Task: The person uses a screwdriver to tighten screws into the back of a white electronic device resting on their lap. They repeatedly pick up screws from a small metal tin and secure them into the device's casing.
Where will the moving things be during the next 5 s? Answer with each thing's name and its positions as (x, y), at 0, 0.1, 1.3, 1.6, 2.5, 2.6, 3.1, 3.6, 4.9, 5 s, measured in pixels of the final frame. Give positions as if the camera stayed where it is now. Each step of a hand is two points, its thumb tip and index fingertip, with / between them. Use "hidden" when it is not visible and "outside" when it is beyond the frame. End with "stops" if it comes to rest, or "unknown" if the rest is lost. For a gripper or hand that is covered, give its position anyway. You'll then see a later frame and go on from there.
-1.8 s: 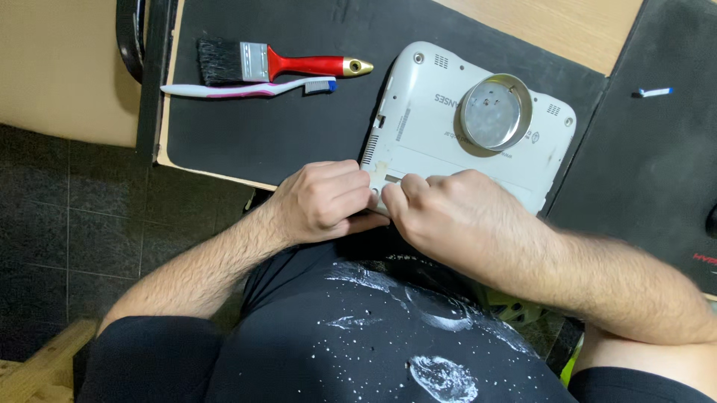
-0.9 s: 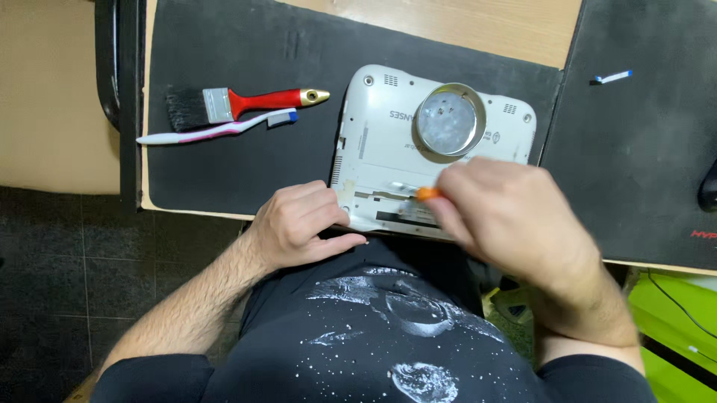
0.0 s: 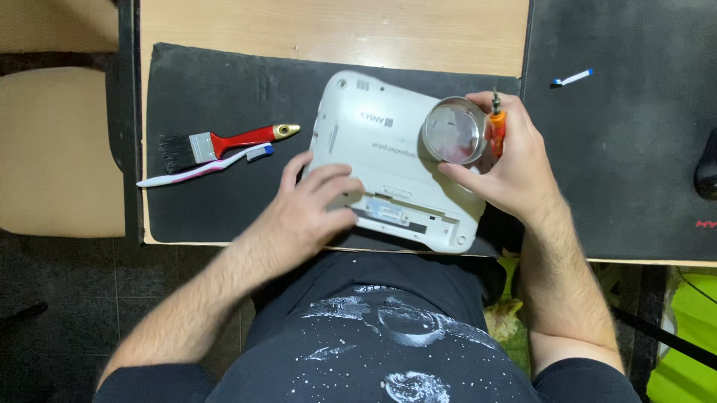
white netbook: (398, 162) (399, 150) (364, 109) (365, 121) (351, 156) stops
small round metal tin: (454, 132) (459, 127) (402, 222) (492, 183) stops
orange-handled screwdriver: (496, 127) (504, 121) (440, 223) (531, 190) (563, 197) (561, 204) (519, 209) (520, 223) (560, 214) (556, 212)
left hand: (343, 230)/(351, 220) (333, 203)/(339, 206) (296, 102)/(303, 36) (328, 79)/(353, 40) (389, 148)/(398, 130) (391, 184)/(401, 170) (397, 212)/(398, 190) stops
right hand: (444, 168)/(474, 101) (448, 164)/(480, 97) (394, 260)/(419, 193) (472, 214)/(516, 157) (559, 206)/(553, 205) (552, 203)/(559, 203) (504, 197)/(512, 207) (500, 211)/(510, 216) (546, 208)/(564, 208) (553, 209)/(556, 206)

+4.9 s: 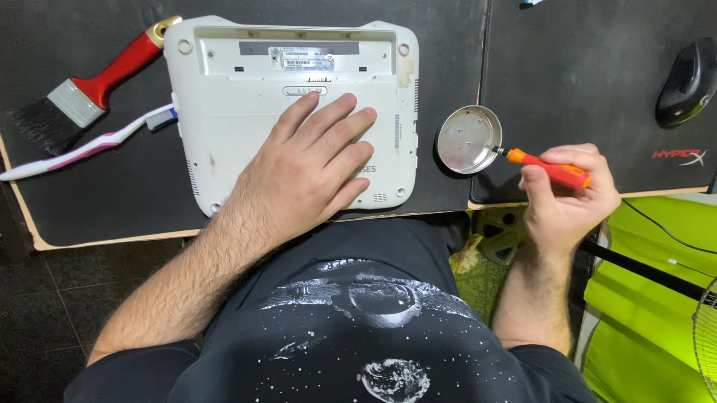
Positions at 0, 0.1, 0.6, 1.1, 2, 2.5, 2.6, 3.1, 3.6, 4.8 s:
orange-handled screwdriver: (543, 167) (541, 167) (534, 163) (451, 188) (453, 204) (449, 208) (449, 209) (468, 208) (448, 210) (443, 205)
left hand: (363, 177)/(362, 152) (365, 177)/(362, 151) (366, 179)/(362, 151) (391, 187)/(383, 177) (392, 201)/(374, 195) (390, 201)/(377, 195) (391, 200)/(377, 196) (402, 205)/(382, 194) (396, 200)/(385, 191) (378, 174)/(377, 194)
right hand: (529, 161)/(547, 160) (540, 164)/(541, 158) (525, 153)/(537, 154) (459, 195)/(472, 182) (452, 214)/(461, 200) (441, 218)/(453, 202) (438, 219)/(451, 204) (465, 219)/(473, 201) (430, 215)/(445, 203) (427, 206)/(436, 197)

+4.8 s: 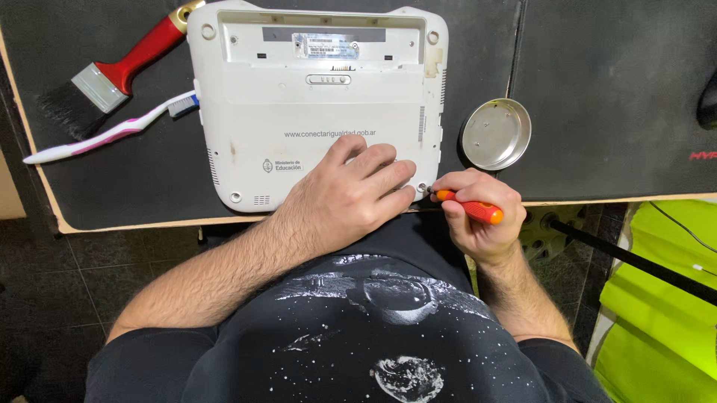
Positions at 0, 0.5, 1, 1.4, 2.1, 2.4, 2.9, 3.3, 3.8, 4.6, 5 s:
orange-handled screwdriver: (465, 205) (463, 195) (439, 189) (434, 189) (429, 190) (429, 188) (427, 188) (428, 188) (425, 187) hidden hidden
left hand: (399, 171)/(397, 192) (403, 174)/(397, 192) (405, 174)/(397, 194) (407, 177)/(395, 194) (408, 180)/(397, 194) stops
right hand: (448, 206)/(458, 196) (439, 191)/(460, 183) (438, 192)/(473, 199) (435, 185)/(475, 201) (437, 201)/(468, 206) (448, 187)/(471, 203) (469, 193)/(459, 203) (471, 191)/(470, 206) (473, 188)/(467, 207) (480, 194)/(467, 203) (477, 191)/(458, 202)

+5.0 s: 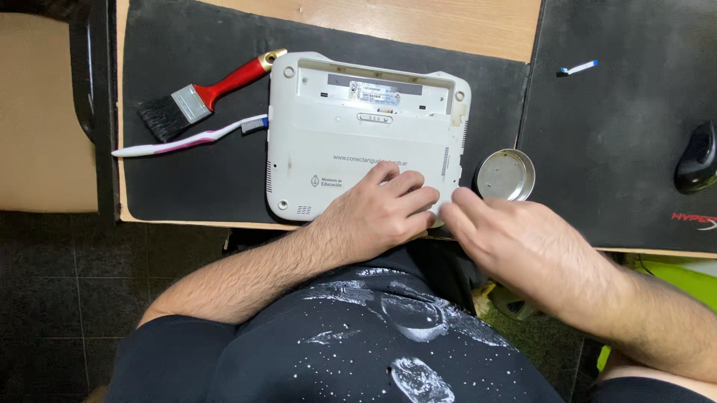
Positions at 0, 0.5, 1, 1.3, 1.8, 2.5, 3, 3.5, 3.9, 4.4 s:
orange-handled screwdriver: hidden hidden hidden hidden hidden (569, 186) (541, 188) (546, 195) (455, 175) (440, 162)
left hand: (434, 208)/(417, 217) (433, 208)/(418, 219) (434, 211)/(418, 217) (432, 207)/(414, 218) (433, 209)/(415, 216) (432, 209)/(421, 217) (436, 219)/(421, 214) (438, 223)/(427, 212) (391, 194)/(382, 166) (389, 178)/(389, 169)
right hand: (488, 222)/(471, 230) (481, 228)/(476, 236) (480, 224)/(476, 233) (475, 226)/(469, 232) (479, 222)/(468, 229) (568, 180)/(567, 179) (536, 175)/(541, 182) (545, 191)/(545, 188) (467, 173)/(463, 164) (453, 155)/(452, 150)

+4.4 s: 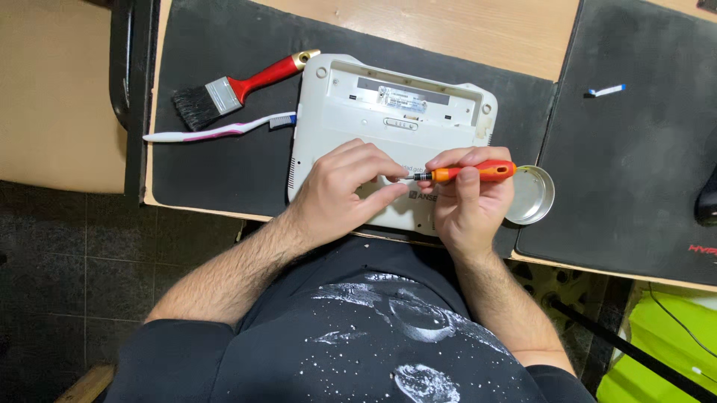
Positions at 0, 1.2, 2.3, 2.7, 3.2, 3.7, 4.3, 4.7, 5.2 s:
orange-handled screwdriver: (459, 172) (455, 183) (348, 193) (345, 194) (340, 199) (342, 203) stops
left hand: (408, 183)/(409, 175) (404, 182)/(399, 181) (325, 221)/(301, 186) stops
right hand: (473, 166)/(473, 161) (459, 173)/(465, 171) (328, 196)/(339, 186) (326, 198)/(338, 189) (319, 202)/(329, 194) (322, 205)/(331, 198) (322, 210)/(333, 201) stops

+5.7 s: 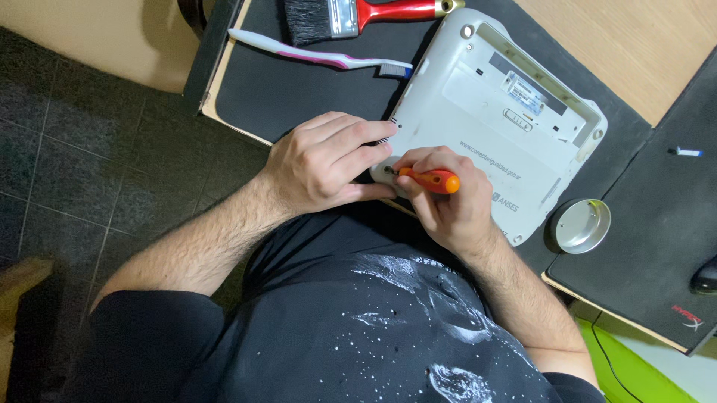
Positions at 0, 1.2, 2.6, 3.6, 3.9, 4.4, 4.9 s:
left hand: (406, 195)/(388, 150) (402, 187)/(387, 150) (392, 174)/(388, 152) (388, 162)/(397, 148) (396, 162)/(385, 151) (391, 156)/(376, 156) (388, 159)/(380, 151)
right hand: (398, 177)/(418, 168) (425, 180)/(420, 179) (387, 175)/(396, 181) (363, 186)/(387, 172) (395, 186)/(387, 163) (395, 189)/(394, 172) (394, 196)/(389, 182)

